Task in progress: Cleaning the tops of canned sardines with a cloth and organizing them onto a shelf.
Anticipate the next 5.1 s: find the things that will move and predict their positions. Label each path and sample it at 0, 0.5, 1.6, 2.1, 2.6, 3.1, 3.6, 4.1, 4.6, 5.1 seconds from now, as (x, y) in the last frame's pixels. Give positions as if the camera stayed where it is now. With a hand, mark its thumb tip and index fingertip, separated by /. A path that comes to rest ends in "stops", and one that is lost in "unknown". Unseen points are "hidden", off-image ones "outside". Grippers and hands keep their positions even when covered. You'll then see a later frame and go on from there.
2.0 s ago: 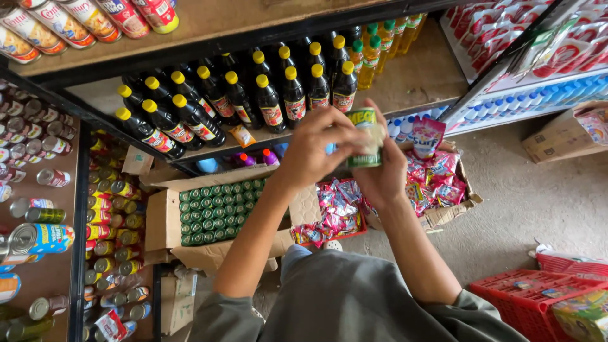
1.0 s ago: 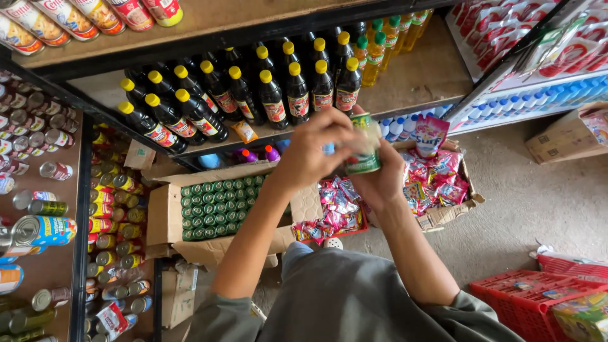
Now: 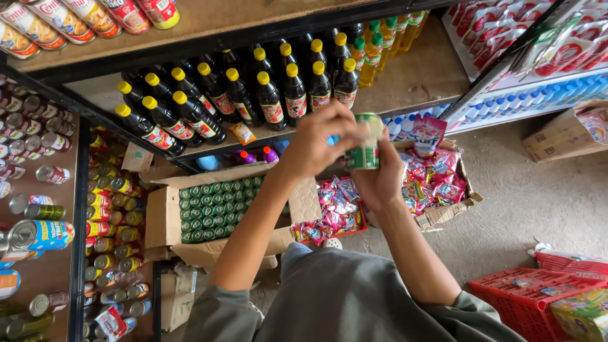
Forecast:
green sardine can: (362, 143) (361, 149) (361, 152) (356, 154) (388, 134) (371, 148) (370, 145) (370, 143) (369, 145) (362, 144)
small cream cloth: (370, 129) (364, 116) (367, 118) (364, 116) (375, 139) (354, 135) (355, 136) (357, 142) (360, 141) (354, 158)
left hand: (364, 140)/(365, 136) (360, 126)/(363, 116) (363, 131)/(367, 121) (362, 129)/(364, 119) (368, 146)/(375, 138) (354, 140)/(356, 113) (362, 142)/(359, 120) (354, 140)/(358, 133) (354, 136)/(357, 135) (356, 156)/(359, 153)
right hand: (384, 133)/(367, 124) (382, 136)/(363, 120) (383, 140)/(370, 128) (376, 148)/(375, 128) (363, 153)/(385, 116) (360, 151)/(371, 129) (362, 149)/(372, 127) (368, 148)/(375, 125) (356, 149)/(369, 127) (345, 148)/(356, 131)

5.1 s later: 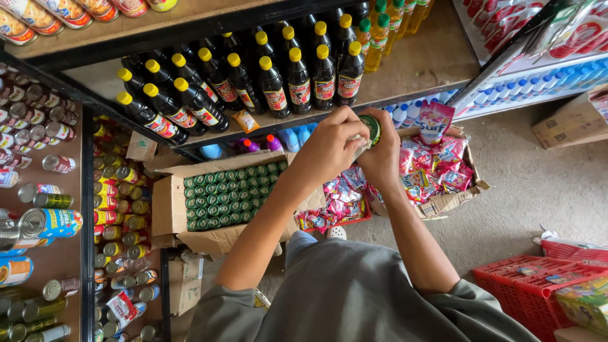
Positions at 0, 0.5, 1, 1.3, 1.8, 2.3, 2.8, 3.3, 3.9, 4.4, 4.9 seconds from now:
small cream cloth: (360, 144) (361, 125) (361, 143) (353, 127) (368, 141) (363, 134) hidden hidden (366, 138) hidden hidden
left hand: (362, 142)/(365, 139) (362, 115)/(362, 117) (365, 141)/(364, 140) (350, 124)/(347, 128) (370, 133)/(371, 134) (360, 128)/(358, 130) (353, 128)/(354, 126) (365, 109)/(365, 116) (367, 132)/(365, 134) (365, 125)/(363, 129) (361, 116)/(364, 118)
right hand: (351, 135)/(362, 116) (341, 144)/(360, 113) (352, 146)/(364, 119) (352, 146)/(364, 115) (354, 140)/(368, 116) (367, 143)/(381, 112) (366, 139)/(374, 112) (350, 137)/(369, 112) (359, 136)/(374, 111) (350, 136)/(369, 111) (351, 132)/(368, 109)

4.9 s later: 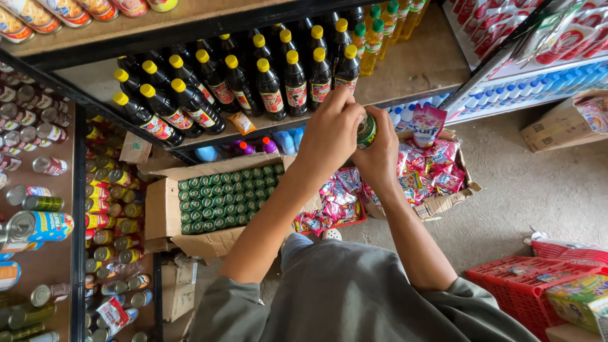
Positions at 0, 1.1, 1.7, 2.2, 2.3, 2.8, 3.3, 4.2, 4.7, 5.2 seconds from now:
green sardine can: (365, 130) (374, 125) (374, 126) (373, 124) (369, 128) (380, 124) (379, 130) (366, 134) (377, 128) (372, 130)
small cream cloth: hidden (368, 128) (370, 114) (376, 114) (372, 112) (374, 114) (379, 126) (357, 142) (371, 135) (372, 133)
left hand: (357, 117)/(359, 118) (363, 131)/(363, 122) (363, 133)/(374, 119) (367, 124)/(378, 118) (360, 118)/(372, 110) (369, 122)/(371, 124) (372, 130)/(374, 131) (364, 140)/(366, 139) (371, 144)/(372, 146) (369, 139)/(369, 139)
right hand: (347, 132)/(363, 110) (396, 105)/(362, 107) (385, 113)/(361, 108) (387, 113)/(365, 116) (384, 113)/(364, 117) (354, 130)/(360, 122) (376, 120)/(359, 125) (380, 114)/(356, 119) (398, 113)/(372, 111) (386, 118)/(362, 123)

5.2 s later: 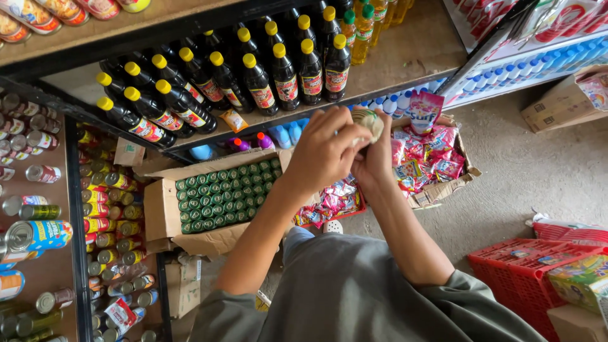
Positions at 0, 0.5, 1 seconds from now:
green sardine can: (368, 124) (349, 132) (313, 137)
small cream cloth: (367, 129) (347, 115) (299, 123)
left hand: (364, 136)/(365, 136) (343, 127)/(345, 127) (301, 133)/(304, 129)
right hand: (381, 112)/(357, 118) (369, 116)/(344, 130) (324, 119)/(307, 135)

